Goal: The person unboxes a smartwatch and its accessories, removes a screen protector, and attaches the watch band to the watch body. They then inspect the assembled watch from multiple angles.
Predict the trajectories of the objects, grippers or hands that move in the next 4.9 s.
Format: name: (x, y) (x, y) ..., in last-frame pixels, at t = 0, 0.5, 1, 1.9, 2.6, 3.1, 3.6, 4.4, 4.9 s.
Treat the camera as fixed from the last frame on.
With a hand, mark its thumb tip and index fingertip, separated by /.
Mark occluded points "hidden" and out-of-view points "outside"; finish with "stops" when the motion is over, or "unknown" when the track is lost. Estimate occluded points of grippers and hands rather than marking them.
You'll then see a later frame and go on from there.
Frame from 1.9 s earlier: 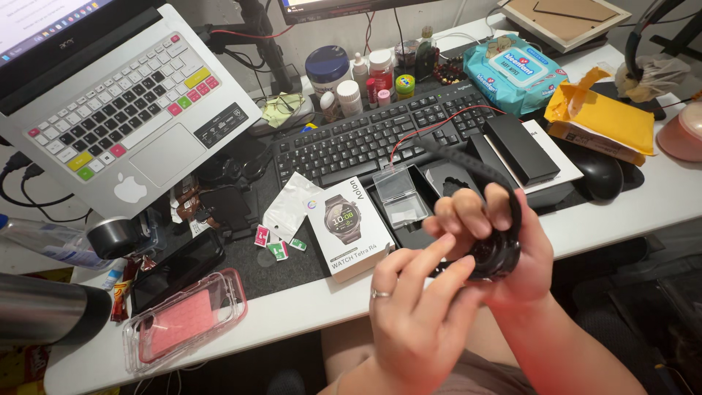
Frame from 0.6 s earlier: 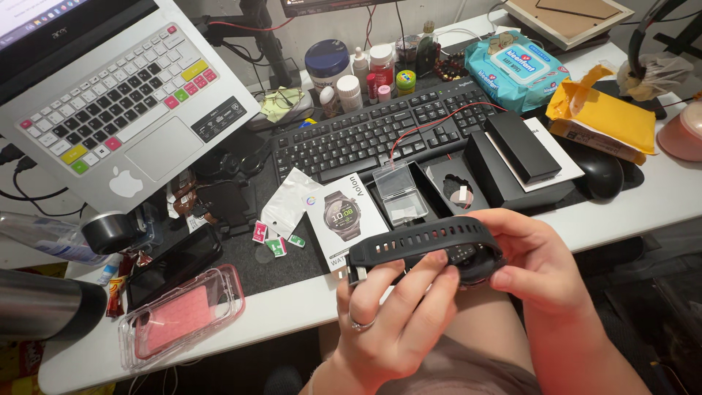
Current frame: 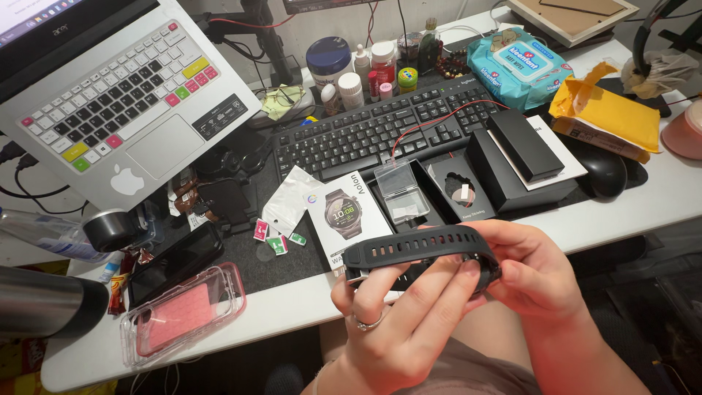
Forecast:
black smartwatch with strap: (468, 268) (467, 269) (473, 276) (454, 265) (467, 271) (463, 267) (472, 283) (437, 254) (417, 219)
left hand: (469, 296)/(466, 262) (466, 292)/(461, 265) (475, 300)/(474, 273) (463, 299)/(462, 279) (468, 300)/(457, 285) (471, 286)/(460, 271) (462, 312)/(449, 288) (423, 262)/(411, 239) (395, 224)/(391, 203)
right hand: (508, 267)/(461, 232) (505, 280)/(454, 235) (502, 292)/(461, 241) (467, 299)/(465, 256) (475, 305)/(475, 267) (484, 286)/(474, 241) (482, 293)/(492, 262) (457, 260)/(457, 224) (446, 239)/(449, 221)

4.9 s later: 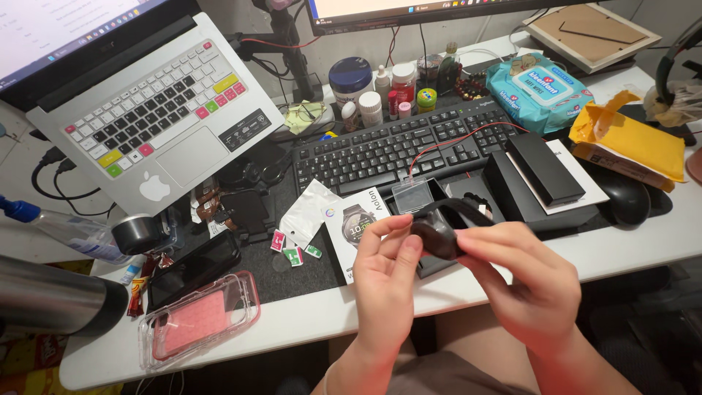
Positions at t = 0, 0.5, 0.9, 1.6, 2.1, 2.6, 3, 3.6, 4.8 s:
black smartwatch with strap: (435, 236) (437, 247) (447, 246) (473, 262) (463, 263) (458, 278) (470, 284) (480, 284) (464, 286)
left hand: (414, 240)/(410, 219) (434, 261)/(410, 225) (435, 254)/(409, 220) (462, 280)/(464, 279) (455, 273)/(450, 235) (473, 313)/(453, 237) (489, 322)/(452, 240) (502, 329)/(452, 266) (498, 315)/(450, 258)
right hand: (465, 257)/(468, 240) (466, 263)/(468, 253) (477, 255)/(477, 246) (488, 259)/(509, 258) (505, 202)/(509, 167) (514, 240)/(526, 192) (513, 272)/(469, 243) (518, 267)/(469, 254) (492, 269)/(476, 256)

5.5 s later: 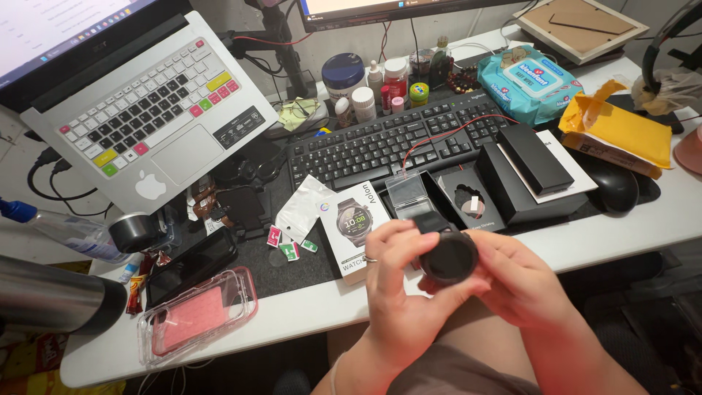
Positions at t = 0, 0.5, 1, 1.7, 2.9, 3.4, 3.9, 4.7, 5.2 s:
black smartwatch with strap: (450, 256) (455, 264) (463, 266) (465, 267) (476, 268) (472, 264) (478, 262) (461, 242) (457, 229)
left hand: (486, 281)/(433, 237) (472, 292)/(446, 240) (478, 302)/(446, 237) (474, 298)/(456, 245) (464, 298)/(428, 254) (456, 279)/(439, 262) (462, 282)/(454, 274) (478, 288)/(425, 234) (464, 261)/(421, 249)
right hand: (485, 246)/(441, 250) (490, 243)/(444, 264) (501, 246)/(450, 265) (506, 250)/(453, 254) (510, 246)/(452, 258) (510, 252)/(453, 250) (508, 253)/(457, 246) (499, 234)/(439, 215) (488, 231)/(440, 206)

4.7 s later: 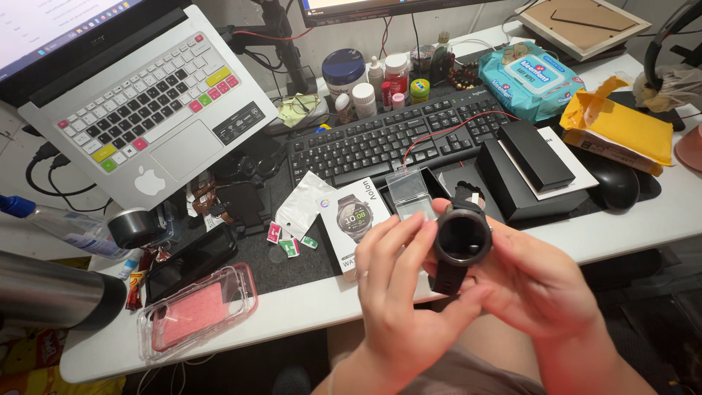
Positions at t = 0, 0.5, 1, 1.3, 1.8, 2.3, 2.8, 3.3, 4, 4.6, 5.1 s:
black smartwatch with strap: (462, 237) (458, 224) (456, 235) (460, 234) (448, 249) (458, 270) (462, 273) (476, 272) (481, 274) (440, 263) (449, 273)
left hand: (479, 283)/(427, 228) (465, 256)/(422, 243) (458, 257)/(425, 245) (464, 290)/(417, 237) (405, 224)/(425, 219) (415, 228)/(433, 227) (414, 237)/(428, 230) (419, 252)/(420, 242) (421, 259)/(422, 247) (371, 246)/(382, 238) (380, 255)/(392, 240)
right hand: (500, 229)/(440, 209) (489, 226)/(441, 200) (487, 236)/(436, 209) (472, 261)/(455, 207) (429, 276)/(451, 221) (439, 308)/(471, 240) (432, 296)/(472, 239) (442, 275)/(475, 234) (442, 276)/(472, 237) (443, 291)/(476, 242) (449, 298)/(486, 255)

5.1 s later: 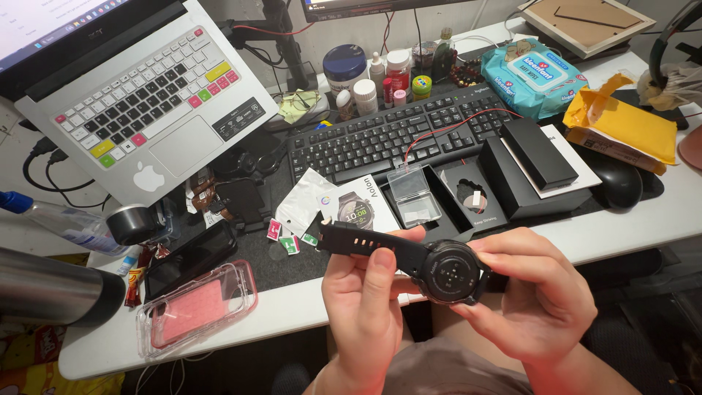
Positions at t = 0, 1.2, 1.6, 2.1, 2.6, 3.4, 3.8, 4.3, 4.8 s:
black smartwatch with strap: (451, 273) (458, 270) (454, 289) (456, 289) (459, 287) (453, 288) (454, 293) (452, 290) (415, 206)
left hand: (380, 254)/(393, 239) (425, 297)/(434, 241) (418, 310)/(427, 268) (426, 305)/(432, 267) (421, 312)/(439, 264) (414, 316)/(432, 268) (421, 320)/(432, 276) (420, 310)/(430, 266) (382, 194)/(413, 171)
right hand: (450, 299)/(488, 256) (461, 301)/(490, 255) (459, 315)/(488, 267) (459, 312)/(492, 270) (459, 306)/(491, 265) (453, 305)/(485, 263) (457, 311)/(481, 266) (455, 315)/(484, 268) (429, 250)/(463, 202)

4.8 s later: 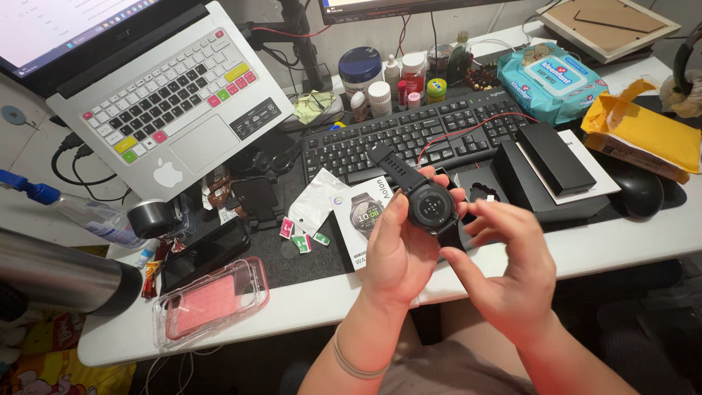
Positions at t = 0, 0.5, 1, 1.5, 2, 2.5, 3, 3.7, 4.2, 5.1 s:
black smartwatch with strap: (431, 206) (438, 220) (449, 241) (349, 215) (397, 212) (411, 216) (425, 227) (429, 231) (432, 235) (435, 237)
small white cleaning wipe: (427, 213) (427, 213) (427, 213) (427, 213) (429, 214) (432, 216) (436, 217) (428, 227) (500, 244) (510, 238)
left hand: (398, 194)/(429, 172) (398, 210)/(434, 182) (409, 226)/(448, 199) (304, 203)/(351, 176) (358, 198)/(399, 181) (372, 203)/(412, 184) (389, 217)/(425, 190) (391, 222)/(430, 198) (388, 220)/(436, 196) (392, 217)/(442, 197)
right hand: (444, 251)/(480, 204) (441, 265)/(475, 215) (458, 304)/(470, 217) (464, 193)/(462, 188) (432, 219)/(428, 211) (437, 206)/(436, 191) (439, 251)/(433, 222) (424, 271)/(431, 235) (491, 241)/(495, 243) (531, 233)/(525, 226)

